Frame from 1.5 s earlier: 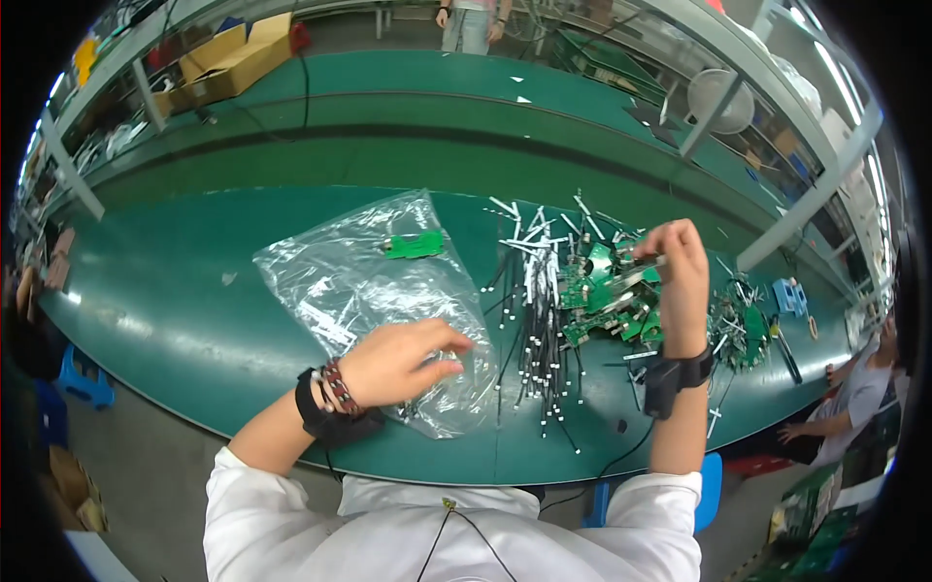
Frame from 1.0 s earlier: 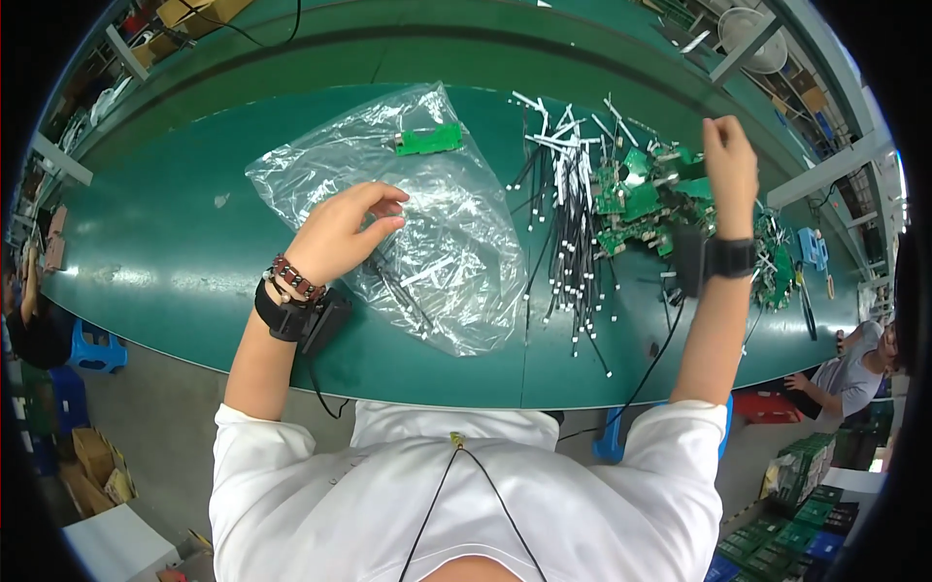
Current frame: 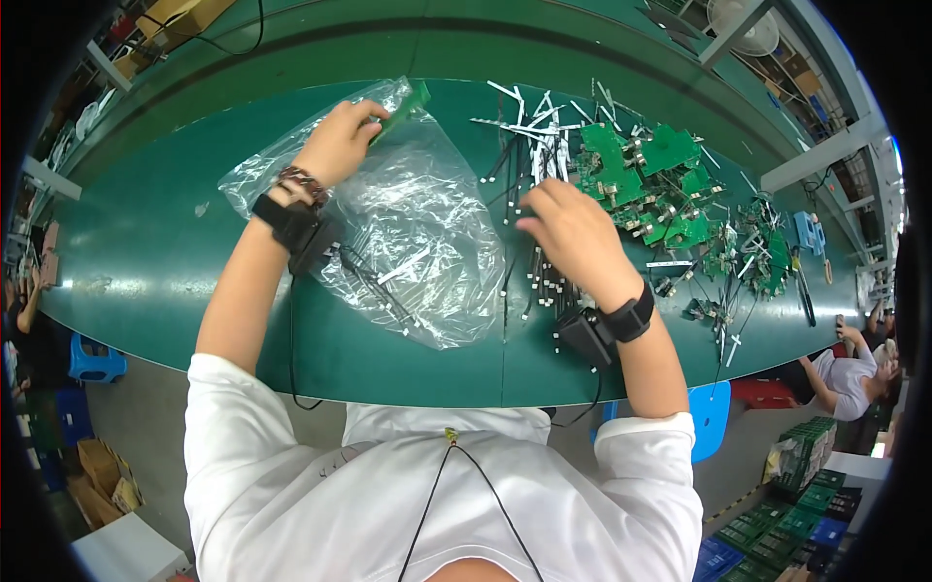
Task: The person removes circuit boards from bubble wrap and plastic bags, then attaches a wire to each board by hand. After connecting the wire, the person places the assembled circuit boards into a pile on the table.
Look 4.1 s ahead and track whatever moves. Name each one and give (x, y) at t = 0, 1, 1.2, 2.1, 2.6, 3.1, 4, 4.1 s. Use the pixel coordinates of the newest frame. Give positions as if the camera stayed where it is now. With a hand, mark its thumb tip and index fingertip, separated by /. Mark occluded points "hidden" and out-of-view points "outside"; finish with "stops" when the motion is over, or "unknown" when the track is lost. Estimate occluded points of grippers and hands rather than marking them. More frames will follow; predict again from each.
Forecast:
green circuit board: (399, 113) (453, 201) (459, 209) (399, 183) (468, 257) (476, 285) (433, 268) (433, 269)
black wire with white ends: hidden (473, 271) (478, 276) (547, 257) (612, 297) (574, 256) (567, 325) (570, 329)
left hand: (389, 129)/(390, 118) (486, 248)/(470, 243) (488, 259)/(476, 253) (410, 192)/(448, 180) (446, 257)/(486, 269) (455, 266)/(489, 322) (465, 287)/(457, 228) (467, 288)/(458, 229)
right hand: (532, 225)/(532, 207) (536, 205)/(513, 194) (542, 196)/(519, 185) (500, 301)/(496, 292) (523, 269)/(531, 259) (518, 247)/(520, 244) (497, 296)/(504, 291) (496, 296)/(503, 290)

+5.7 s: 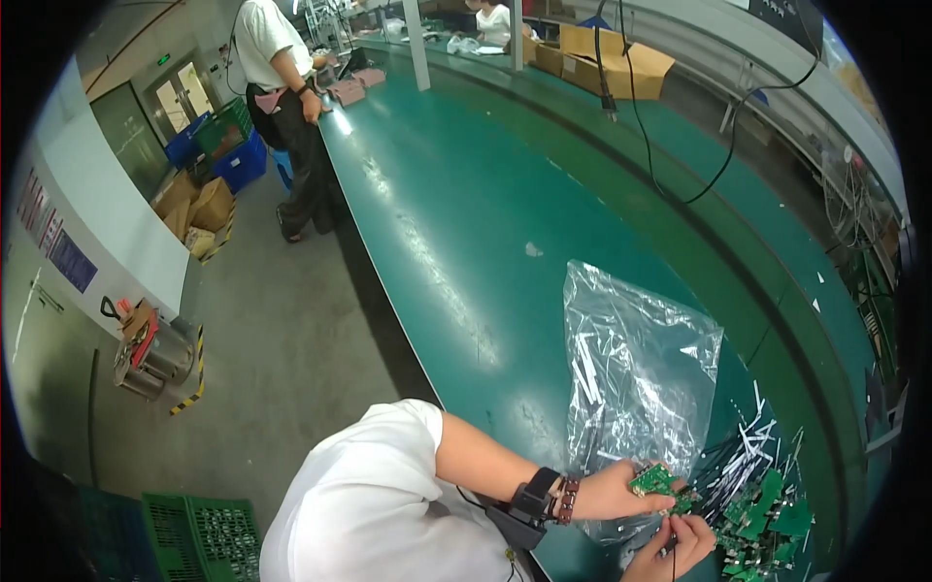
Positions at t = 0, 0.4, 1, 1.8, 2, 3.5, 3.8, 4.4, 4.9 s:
green circuit board: (658, 486) (654, 476) (631, 487) (634, 515) (628, 517) (774, 562) (780, 537) (768, 525) (742, 510)
black wire with white ends: (674, 560) (656, 565) (625, 571) outside (626, 581) outside outside (797, 568) (805, 482)
bunch of black wires with white ends: (732, 466) (732, 466) (732, 466) (732, 466) (732, 466) (732, 466) (720, 506) (686, 484) (711, 464)
left hand: (667, 505)/(673, 489) (662, 496)/(661, 489) (644, 502)/(631, 494) (638, 527)/(633, 514) (634, 523)/(628, 510) (661, 477)/(684, 472) (674, 524)/(691, 525) (711, 482)/(729, 471) (739, 498)/(739, 496)
right hand: (672, 520)/(678, 522) (658, 509)/(662, 512) (637, 514)/(654, 521) (636, 532)/(646, 545) (639, 529)/(646, 539) (773, 581)/outside (780, 553)/(768, 565) (771, 540)/(758, 551) (750, 542)/(727, 539)

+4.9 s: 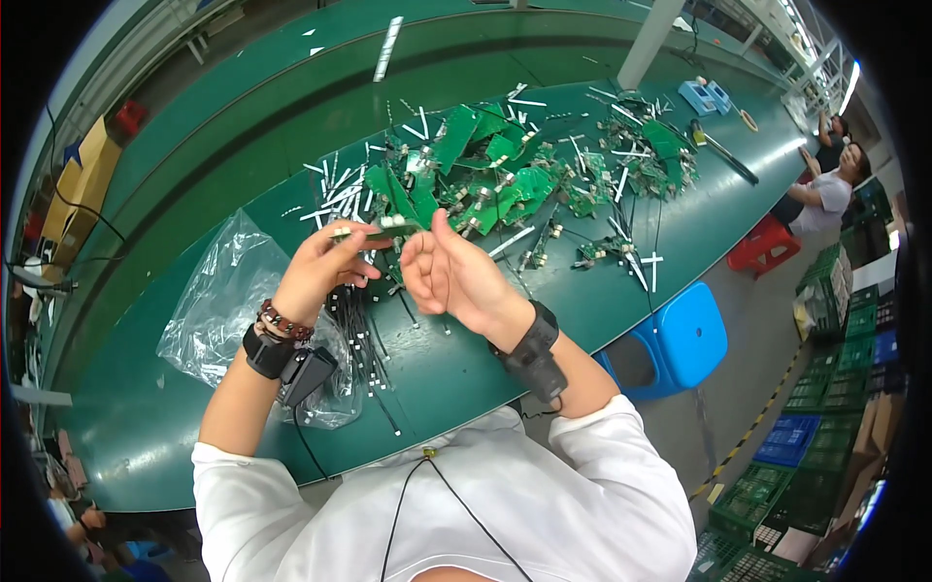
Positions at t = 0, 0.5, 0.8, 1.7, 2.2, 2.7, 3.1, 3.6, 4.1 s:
green circuit board: (382, 233) (469, 312) (502, 288) (546, 348) (586, 305) (546, 292) (527, 279) (641, 245) (537, 108)
black wire with white ends: (390, 131) (401, 257) (409, 324) (497, 334) (544, 339) (513, 326) (493, 310) (579, 288) (454, 92)
left hand: (362, 238)/(375, 228) (456, 366)/(460, 310) (441, 414)/(447, 351) (427, 428)/(415, 363) (446, 421)/(430, 359) unknown
right hand: (434, 220)/(411, 256) (492, 251)/(471, 237) (481, 255)/(473, 231) (534, 378)/(519, 309) (580, 319)/(581, 274) (538, 310)/(537, 263) (520, 299)/(519, 254) (642, 207)/(604, 225) (521, 107)/(533, 109)

